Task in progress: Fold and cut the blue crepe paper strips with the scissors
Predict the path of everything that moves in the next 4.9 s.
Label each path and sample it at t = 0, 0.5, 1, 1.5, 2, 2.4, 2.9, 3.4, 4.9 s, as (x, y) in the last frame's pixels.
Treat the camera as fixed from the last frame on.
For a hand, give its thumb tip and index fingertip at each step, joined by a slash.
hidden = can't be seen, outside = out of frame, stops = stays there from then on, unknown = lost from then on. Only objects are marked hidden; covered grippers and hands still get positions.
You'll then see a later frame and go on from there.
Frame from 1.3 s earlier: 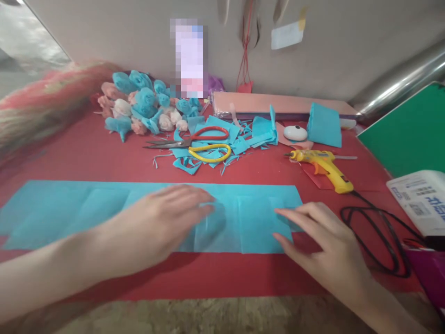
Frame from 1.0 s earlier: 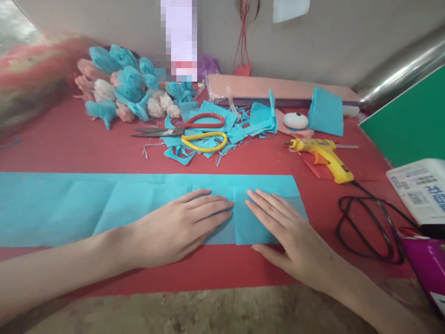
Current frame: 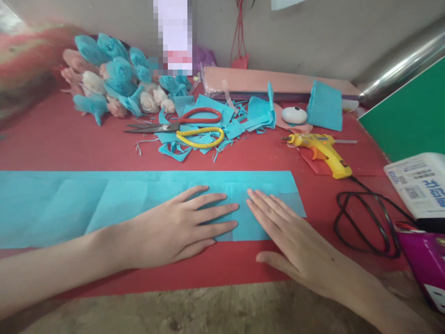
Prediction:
blue crepe paper strip: (132, 202) (132, 202) (132, 202) (132, 202) (132, 202) (132, 202) (138, 180) (150, 222) (129, 234)
left hand: (210, 241)/(236, 227) (210, 241)/(236, 227) (257, 225)/(261, 216) (262, 222)/(275, 203) (258, 223)/(278, 218) (257, 223)/(281, 223) (262, 213)/(286, 216) (267, 202)/(276, 207) (269, 187)/(281, 195)
right hand: (253, 260)/(246, 205) (269, 223)/(271, 184) (275, 190)/(287, 197) (277, 225)/(295, 208) (281, 241)/(298, 213) (278, 191)/(298, 193) (286, 174)/(293, 186) (301, 178)/(297, 185) (260, 215)/(260, 209)

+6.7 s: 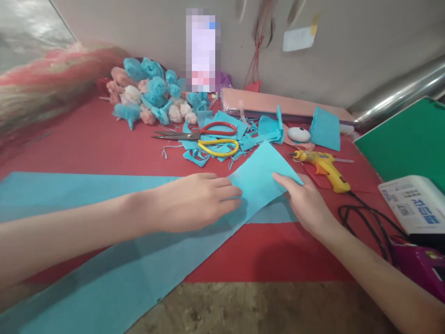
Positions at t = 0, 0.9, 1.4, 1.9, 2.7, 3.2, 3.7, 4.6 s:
blue crepe paper strip: (143, 264) (157, 253) (151, 256) (143, 263) (136, 265) (138, 271) (133, 284) (138, 282)
right hand: (274, 174)/(273, 184) (263, 185)/(262, 199) (257, 193)/(241, 188) unknown

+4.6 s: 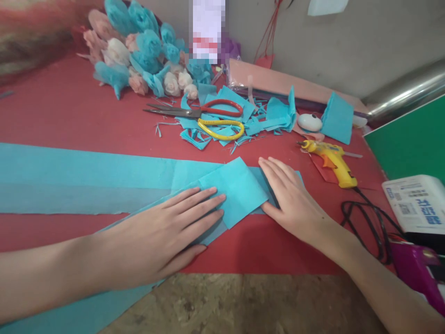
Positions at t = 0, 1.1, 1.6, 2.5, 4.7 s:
blue crepe paper strip: (125, 274) (128, 274) (122, 276) (115, 284) (112, 297)
right hand: (264, 195)/(259, 163) (252, 210)/(251, 166) (233, 205)/(231, 164) (239, 208)/(236, 162) (261, 196)/(242, 161)

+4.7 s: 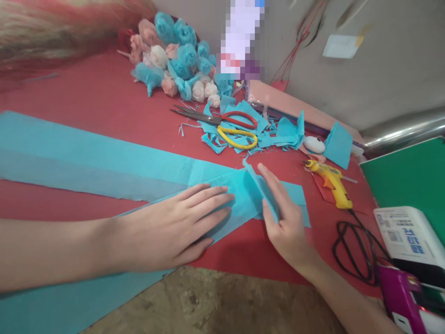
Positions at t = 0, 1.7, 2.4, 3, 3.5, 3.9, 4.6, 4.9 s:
blue crepe paper strip: (129, 276) (127, 258) (130, 259) (129, 262) (132, 266) (138, 264) (132, 268) (132, 268)

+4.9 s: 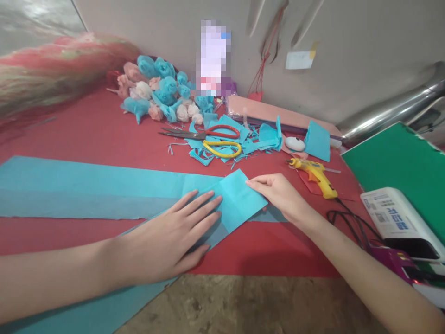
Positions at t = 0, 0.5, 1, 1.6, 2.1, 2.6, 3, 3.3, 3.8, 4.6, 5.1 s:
blue crepe paper strip: (136, 283) (147, 270) (182, 228) (219, 195) (215, 213) (207, 211) (198, 177) (202, 175) (206, 167) (210, 180) (214, 181)
left hand: (209, 244)/(221, 219) (209, 213)/(224, 185) (224, 180)/(216, 188) (223, 152)/(222, 159) (216, 157)/(233, 153) (207, 149)/(230, 144) (224, 131)/(235, 148) (225, 167)/(230, 145) (224, 156)/(218, 160) (225, 170)/(221, 176) (224, 170)/(212, 179)
right hand: (242, 181)/(247, 195) (246, 188)/(262, 200) (248, 158)/(272, 168) (246, 159)/(255, 168) (256, 166)/(245, 161) (254, 159)/(242, 168) (268, 141)/(254, 145) (273, 136)/(259, 141) (281, 133)/(265, 136) (267, 143)/(254, 149) (276, 137)/(267, 145)

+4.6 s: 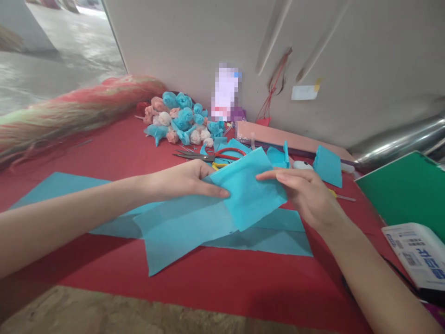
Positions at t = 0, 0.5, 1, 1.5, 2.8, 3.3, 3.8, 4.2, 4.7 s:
blue crepe paper strip: (217, 206) (221, 208) (205, 243) (209, 239) (247, 230) (243, 234) (258, 207) (250, 185) (254, 215)
left hand: (232, 197)/(228, 203) (232, 198)/(219, 206) (242, 202)/(213, 209) (243, 192)/(224, 209) (245, 178)/(247, 204) (240, 175)/(239, 214) (250, 207)/(251, 222) (242, 186)/(235, 199) (237, 192)/(253, 187)
right hand: (274, 174)/(260, 179) (282, 168)/(273, 176) (252, 199)/(242, 212) (260, 200)/(261, 215) (273, 186)/(274, 214) (275, 182)/(288, 217) (300, 176)/(287, 197) (266, 191)/(254, 189) (272, 194)/(256, 191)

